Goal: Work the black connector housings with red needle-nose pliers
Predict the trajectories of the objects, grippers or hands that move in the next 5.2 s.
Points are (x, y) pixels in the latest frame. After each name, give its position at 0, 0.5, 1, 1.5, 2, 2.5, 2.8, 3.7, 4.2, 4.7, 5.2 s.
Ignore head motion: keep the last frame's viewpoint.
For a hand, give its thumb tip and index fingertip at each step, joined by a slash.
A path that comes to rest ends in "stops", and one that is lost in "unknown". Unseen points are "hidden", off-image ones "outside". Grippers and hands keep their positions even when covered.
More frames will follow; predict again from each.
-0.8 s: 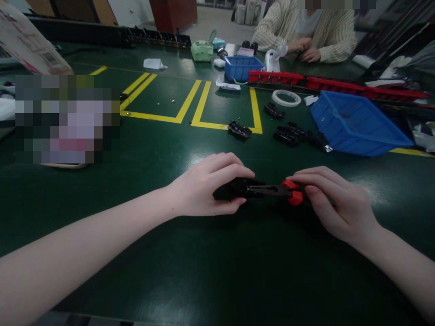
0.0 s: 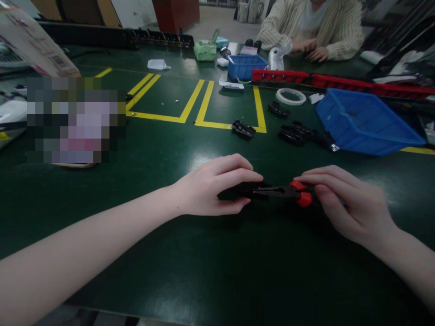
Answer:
red-handled needle-nose pliers: (300, 193) (295, 193) (295, 194) (292, 196) (294, 190) (291, 193) (294, 192) (294, 192) (295, 193) (299, 196) (302, 199)
left hand: (246, 197)/(264, 182) (238, 197)/(246, 192) (246, 202)/(256, 184) (249, 198)/(253, 193) (250, 213)/(256, 172) (244, 200)/(255, 180) (245, 197)/(256, 182) (244, 195)/(259, 182) (242, 198)/(256, 186) (245, 201)/(262, 187) (247, 205)/(263, 193)
right hand: (315, 189)/(298, 183) (310, 189)/(293, 184) (309, 189)/(293, 186) (304, 190)/(289, 188) (308, 185)/(293, 183) (303, 188)/(290, 184) (308, 186)/(294, 184) (307, 189)/(293, 185) (306, 189)/(292, 184) (314, 190)/(298, 186) (317, 194)/(300, 188)

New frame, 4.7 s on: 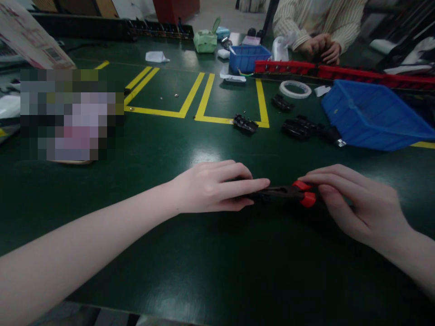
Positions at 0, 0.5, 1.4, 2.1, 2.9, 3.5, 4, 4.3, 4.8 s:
red-handled needle-nose pliers: (303, 194) (306, 196) (317, 192) (307, 174) (313, 171) stops
black connector housing: (247, 193) (249, 192) (250, 188) (250, 185) (262, 193) (268, 199) (276, 209) (274, 209) (272, 207)
left hand: (247, 199)/(265, 184) (248, 203)/(266, 191) (244, 196)/(262, 186) (245, 195)/(265, 187) (257, 206)/(279, 198) (260, 213)/(270, 203) (275, 224)/(284, 211) (275, 227)/(277, 213) (274, 225)/(275, 211)
right hand: (320, 187)/(302, 183) (322, 192)/(305, 185) (335, 187)/(316, 181) (303, 189)/(298, 164) (277, 208)/(270, 206) (282, 216)/(279, 218) (296, 212)/(288, 212) (287, 215)/(283, 215) (291, 214)/(283, 217)

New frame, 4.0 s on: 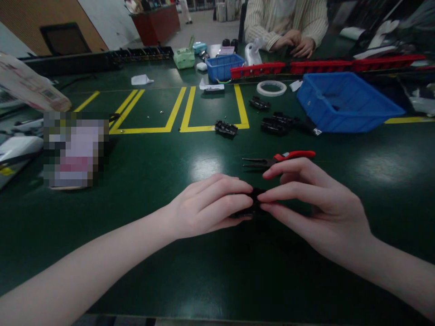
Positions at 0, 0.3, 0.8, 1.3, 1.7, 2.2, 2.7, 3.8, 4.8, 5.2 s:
red-handled needle-nose pliers: (279, 164) (279, 164) (279, 164) (279, 164) (279, 164) (278, 161) (269, 171) (267, 177) stops
black connector housing: (250, 202) (249, 202) (249, 201) (244, 194) (224, 176) (222, 173) (223, 175) (224, 176) stops
left hand: (250, 216)/(254, 203) (251, 218)/(251, 206) (251, 217)/(250, 204) (247, 206)/(248, 197) (224, 184)/(226, 175) (221, 181)/(230, 161) (224, 183)/(232, 163) (226, 184)/(235, 167) (229, 188)/(236, 171) (228, 187)/(236, 170)
right hand: (267, 202)/(261, 203) (261, 206)/(258, 207) (265, 204)/(258, 209) (260, 199)/(253, 201) (280, 177)/(274, 146) (279, 174)/(281, 154) (276, 183)/(273, 161) (274, 188)/(266, 166) (275, 188)/(270, 171) (273, 188)/(268, 172)

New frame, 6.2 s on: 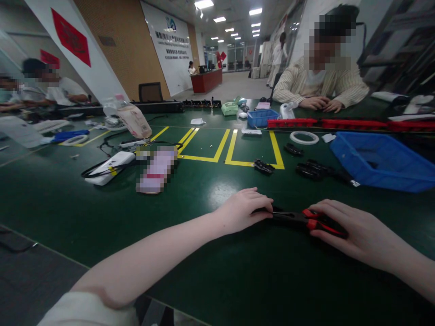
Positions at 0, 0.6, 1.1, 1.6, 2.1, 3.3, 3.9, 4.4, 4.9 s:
left hand: (269, 218)/(271, 215) (264, 217)/(271, 212) (265, 215)/(272, 208) (263, 214)/(270, 208) (264, 217)/(274, 200) (266, 220)/(274, 204) stops

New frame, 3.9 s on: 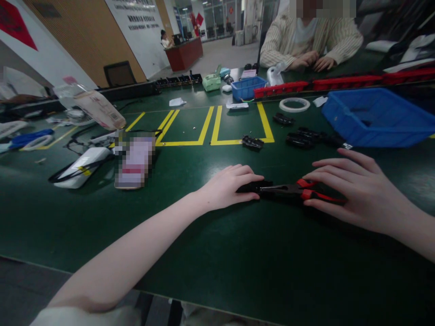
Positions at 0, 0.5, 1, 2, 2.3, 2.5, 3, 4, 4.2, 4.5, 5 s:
left hand: (257, 198)/(265, 180) (256, 197)/(265, 180) (257, 197)/(266, 181) (255, 195)/(260, 191) (255, 195)/(259, 191) (256, 195)/(259, 191) (255, 197)/(266, 178) stops
right hand: (310, 198)/(304, 183) (306, 201)/(301, 184) (308, 201)/(302, 184) (311, 195)/(305, 178) (307, 199)/(301, 179) (309, 199)/(302, 181) (312, 198)/(304, 181) (324, 181)/(307, 176) (321, 183)/(305, 177) (325, 180)/(308, 176) (321, 182)/(304, 177)

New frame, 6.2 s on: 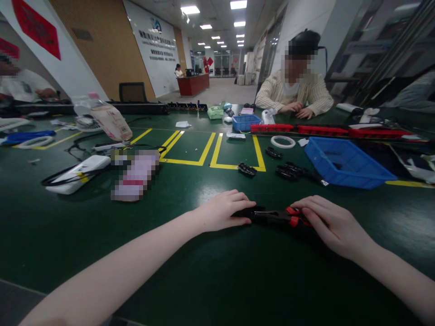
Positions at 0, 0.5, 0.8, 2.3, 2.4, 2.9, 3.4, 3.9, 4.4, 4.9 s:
left hand: (249, 223)/(257, 206) (248, 222)/(257, 207) (249, 225)/(257, 208) (248, 224)/(252, 210) (248, 223)/(251, 210) (248, 224)/(251, 210) (248, 223)/(249, 210) (251, 224)/(249, 207) (250, 223)/(249, 208) (250, 229)/(240, 210)
right hand: (303, 212)/(292, 210) (298, 218)/(286, 210) (302, 219)/(290, 210) (297, 217)/(288, 213) (297, 216)/(288, 213) (300, 217)/(292, 209) (299, 216)/(294, 210) (297, 218)/(288, 211) (297, 219)/(288, 211) (306, 210)/(300, 201)

